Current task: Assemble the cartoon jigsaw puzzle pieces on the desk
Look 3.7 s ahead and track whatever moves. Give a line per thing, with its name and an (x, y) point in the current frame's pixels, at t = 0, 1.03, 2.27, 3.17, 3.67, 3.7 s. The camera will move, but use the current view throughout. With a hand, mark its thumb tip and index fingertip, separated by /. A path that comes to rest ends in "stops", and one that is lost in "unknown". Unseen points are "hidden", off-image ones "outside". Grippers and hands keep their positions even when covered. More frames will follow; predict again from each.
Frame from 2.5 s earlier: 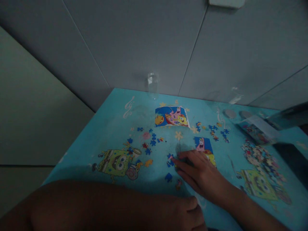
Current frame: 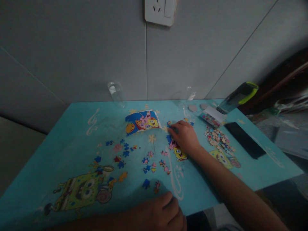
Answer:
small multicolored jigsaw piece: (168, 128) (174, 147) (178, 146) (174, 143) (170, 147) (171, 148)
left hand: (180, 228)/(186, 217) (179, 220)/(180, 213) (177, 216)/(177, 212) (180, 225)/(183, 217) stops
right hand: (170, 129)/(170, 127) (177, 151)/(173, 149) (180, 147)/(177, 147) (177, 144)/(174, 143) (176, 160)/(173, 151) (176, 160)/(173, 151)

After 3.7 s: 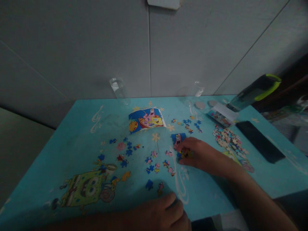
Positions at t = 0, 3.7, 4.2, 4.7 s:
right hand: (181, 161)/(177, 151) (197, 125)/(194, 124) stops

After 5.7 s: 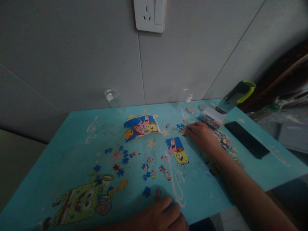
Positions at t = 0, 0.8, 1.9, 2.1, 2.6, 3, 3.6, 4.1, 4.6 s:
dark blue and red jigsaw piece: hidden hidden hidden hidden (192, 127) (191, 127) (179, 134) (170, 148) (170, 149)
left hand: (184, 223)/(182, 222) (186, 224)/(181, 223) (185, 223)/(181, 223) (183, 222)/(182, 223) (184, 230)/(185, 225) outside/(185, 225) outside/(186, 227) outside/(186, 228) outside/(187, 230)
right hand: (188, 130)/(185, 129) (184, 130)/(185, 129) (201, 125)/(197, 123) (197, 126)/(194, 124) (194, 127)/(193, 126) (193, 127)/(192, 127) (181, 138)/(178, 137) (174, 151)/(168, 150) (174, 151)/(169, 150)

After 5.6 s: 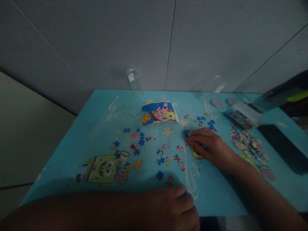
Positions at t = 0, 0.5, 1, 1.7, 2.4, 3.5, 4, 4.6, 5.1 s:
pink jigsaw piece: (166, 147) (166, 147) (166, 147) (166, 147) (166, 147) (166, 147) (165, 147) (169, 142) (171, 141)
left hand: (192, 230)/(194, 221) outside/(207, 227) outside (179, 205)/(178, 183) (175, 186)/(174, 174) (190, 198)/(194, 185) (191, 204)/(195, 197) (193, 213)/(197, 202) (191, 211)/(194, 204)
right hand: (192, 144)/(186, 141) (195, 140)/(190, 137) (197, 137)/(192, 135) (195, 139)/(190, 135) (193, 141)/(189, 139) (176, 157)/(168, 152) (175, 157)/(167, 149) (173, 157)/(167, 147) (178, 153)/(170, 145)

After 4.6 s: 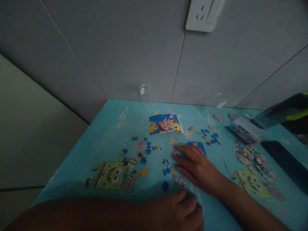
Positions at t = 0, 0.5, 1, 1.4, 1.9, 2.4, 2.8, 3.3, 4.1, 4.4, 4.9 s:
right hand: (178, 168)/(172, 158) (182, 164)/(175, 155) (188, 157)/(182, 148) (206, 144)/(203, 139) (210, 141)/(205, 138) (209, 142)/(204, 138) (208, 143)/(204, 139) (200, 147)/(195, 144) (183, 155)/(177, 147) (182, 154)/(178, 149) (182, 154)/(179, 150)

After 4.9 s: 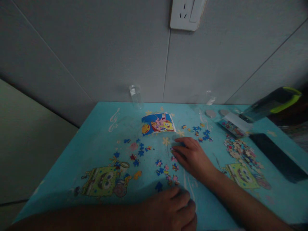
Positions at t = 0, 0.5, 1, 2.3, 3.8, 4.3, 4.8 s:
pink jigsaw piece: (172, 150) (178, 145) (191, 139) (191, 141) (183, 149) (181, 147) (181, 147)
right hand: (175, 153)/(172, 149) (182, 146)/(178, 146) (194, 137)/(192, 137) (194, 141)/(193, 142) (185, 151)/(181, 147) (184, 150)/(179, 147) (185, 150)/(178, 146)

